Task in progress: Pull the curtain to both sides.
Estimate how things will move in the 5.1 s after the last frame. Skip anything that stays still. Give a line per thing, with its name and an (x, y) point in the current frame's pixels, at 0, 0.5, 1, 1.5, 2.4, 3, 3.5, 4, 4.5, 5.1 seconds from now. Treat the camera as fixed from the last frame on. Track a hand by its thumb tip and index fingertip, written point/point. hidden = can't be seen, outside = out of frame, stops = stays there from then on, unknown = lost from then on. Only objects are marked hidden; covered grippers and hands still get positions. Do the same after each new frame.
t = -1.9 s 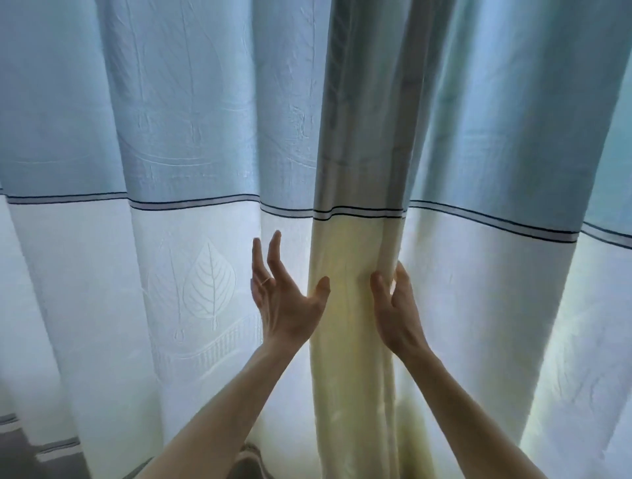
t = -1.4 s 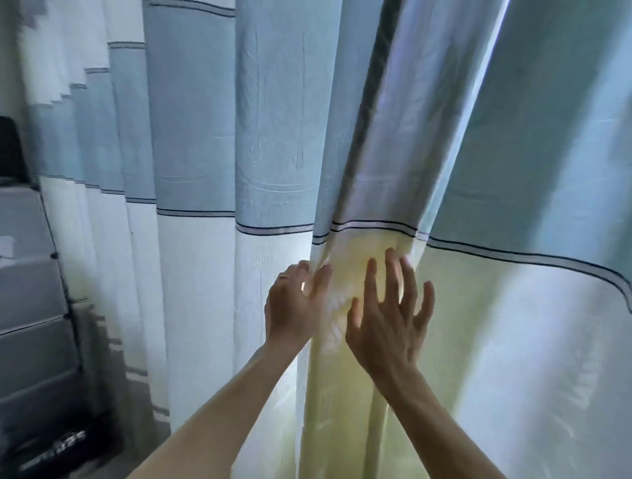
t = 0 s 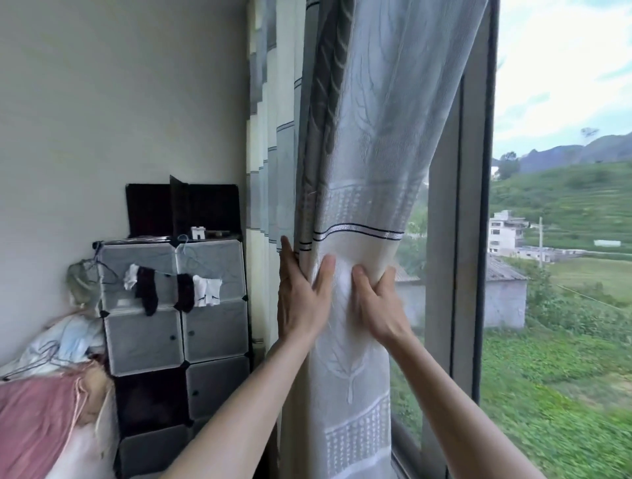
blue and white leaf-patterned curtain: (341, 227) (303, 214) (281, 217) (271, 216) (265, 212) (263, 211) (261, 211) (260, 212) (265, 213) (265, 205)
left hand: (330, 255)/(284, 233) (291, 233)/(265, 223) (269, 228)/(249, 221) (262, 224)/(251, 222) (257, 219)/(246, 218) (256, 218)/(248, 220) (252, 219)/(249, 219) (256, 221)/(250, 220) (258, 215)/(242, 216) (261, 203)/(248, 194)
right hand: (359, 267)/(368, 269) (310, 240)/(320, 238) (285, 234)/(293, 232) (274, 228)/(281, 227) (265, 221)/(271, 219) (263, 219)/(270, 217) (261, 218)/(270, 218) (261, 219)/(269, 217) (262, 222)/(272, 225) (272, 197)/(285, 195)

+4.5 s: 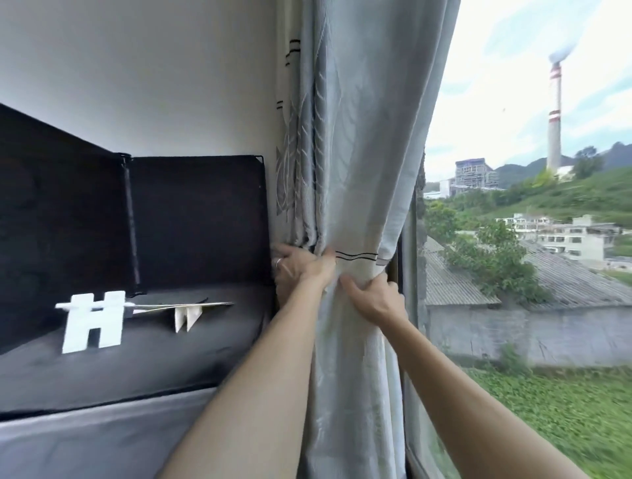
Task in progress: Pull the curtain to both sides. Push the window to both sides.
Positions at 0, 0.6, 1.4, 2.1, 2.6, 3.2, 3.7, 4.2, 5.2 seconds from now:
blue and white leaf-patterned curtain: (351, 237) (413, 191) (381, 153) (331, 182) (324, 187) (323, 183) (326, 210) (335, 251) outside
left hand: (329, 247)/(272, 248) (385, 174)/(287, 112) (340, 122)/(337, 63) (308, 153)/(306, 123) (304, 164)/(303, 140) (298, 186)/(309, 160) (303, 231)/(309, 192) (298, 296)/(323, 251) outside
right hand: (344, 273)/(374, 278) (483, 121)/(540, 120) (387, 115)/(424, 58) (335, 151)/(354, 122) (326, 159)/(341, 139) (324, 167)/(336, 149) (320, 223)/(335, 197) (345, 327)/(345, 289) outside

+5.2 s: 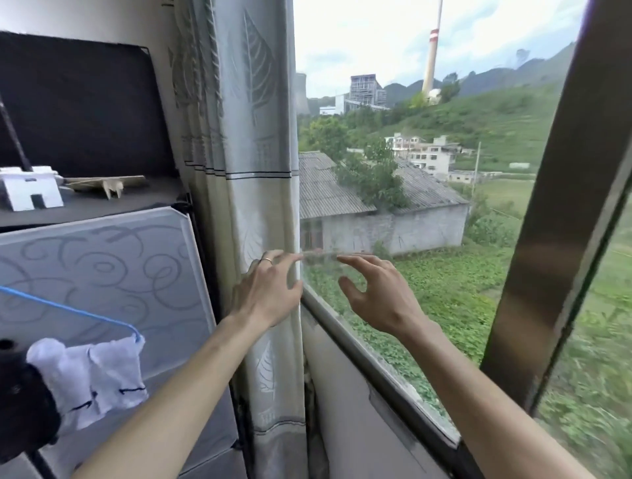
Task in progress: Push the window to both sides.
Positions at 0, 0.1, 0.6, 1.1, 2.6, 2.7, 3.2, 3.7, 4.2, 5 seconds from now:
left hand: (299, 277)/(302, 252) (320, 288)/(324, 262) outside unknown
right hand: (341, 278)/(338, 254) (363, 299)/(360, 270) outside unknown

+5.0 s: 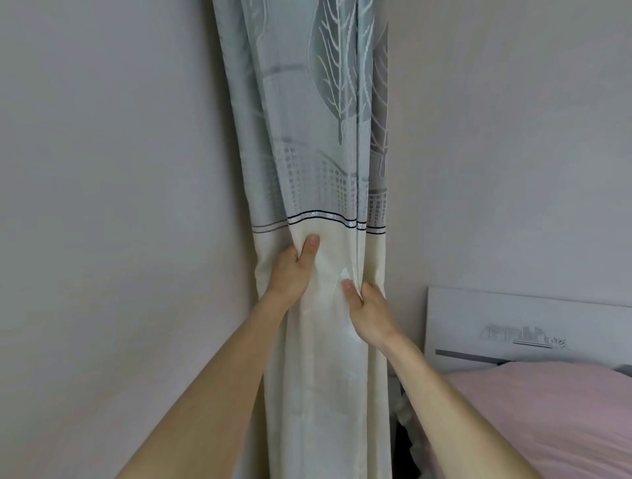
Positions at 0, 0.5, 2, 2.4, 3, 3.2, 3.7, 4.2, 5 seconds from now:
blue and white leaf-patterned curtain: (321, 227) (343, 216) (311, 298) (128, 430) hidden hidden hidden hidden hidden
left hand: (317, 236)/(326, 252) (339, 228)/(336, 236) outside unknown
right hand: (347, 279)/(352, 293) (358, 251)/(358, 262) outside unknown

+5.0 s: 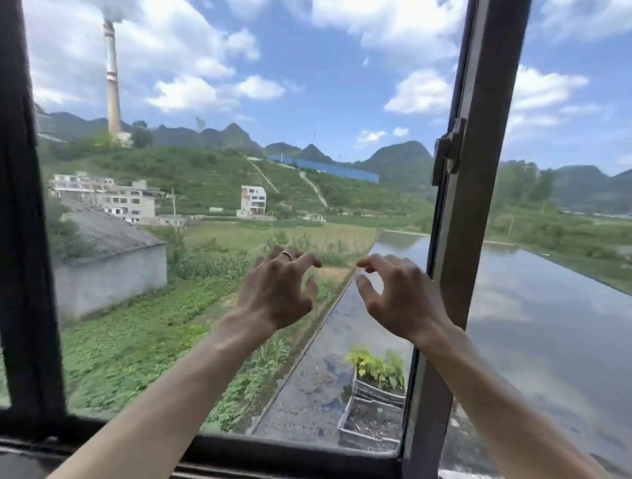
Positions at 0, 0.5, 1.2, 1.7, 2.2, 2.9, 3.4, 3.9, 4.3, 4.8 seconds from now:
dark-framed sliding window pane: (247, 212) (247, 212) (247, 212) (247, 212) (247, 212) (247, 212) (247, 212) (212, 223) (243, 234) (308, 245)
metal window latch: (448, 151) (449, 148) (450, 138) (456, 136) (447, 125) hidden hidden hidden hidden hidden
left hand: (315, 276)/(320, 258) (363, 193)/(361, 147) (362, 191)/(359, 147) (363, 190)/(360, 148) (360, 194)/(358, 151) (25, 303)/(3, 259) outside (27, 294)/(6, 265) (49, 273)/(61, 259) (132, 286)/(148, 277)
right hand: (357, 275)/(357, 264) (426, 186)/(451, 141) (433, 177)/(453, 137) (448, 117)/(451, 120) (431, 147)/(436, 115) (117, 310)/(110, 279) (44, 298)/(39, 254) (58, 296)/(60, 252) (99, 301)/(105, 261) (177, 311)/(185, 270)

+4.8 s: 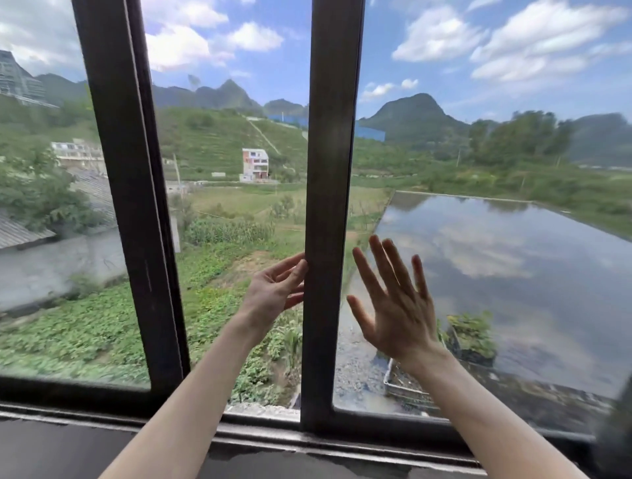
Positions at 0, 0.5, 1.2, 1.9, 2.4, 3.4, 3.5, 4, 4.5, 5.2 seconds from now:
dark-framed sliding window pane: (474, 212) (572, 217) outside outside outside outside outside hidden hidden hidden
left hand: (307, 268)/(310, 255) (413, 274)/(412, 264) (548, 287)/(543, 275) (630, 295)/(613, 283) outside (424, 322)/(423, 294) (377, 326)/(377, 299) (36, 355)/(38, 314) outside outside
right hand: (352, 294)/(363, 247) (411, 332)/(467, 276) (527, 334)/(580, 311) (599, 343)/outside outside (507, 339)/(497, 307) (445, 326)/(434, 301) (188, 322)/(177, 296) outside outside

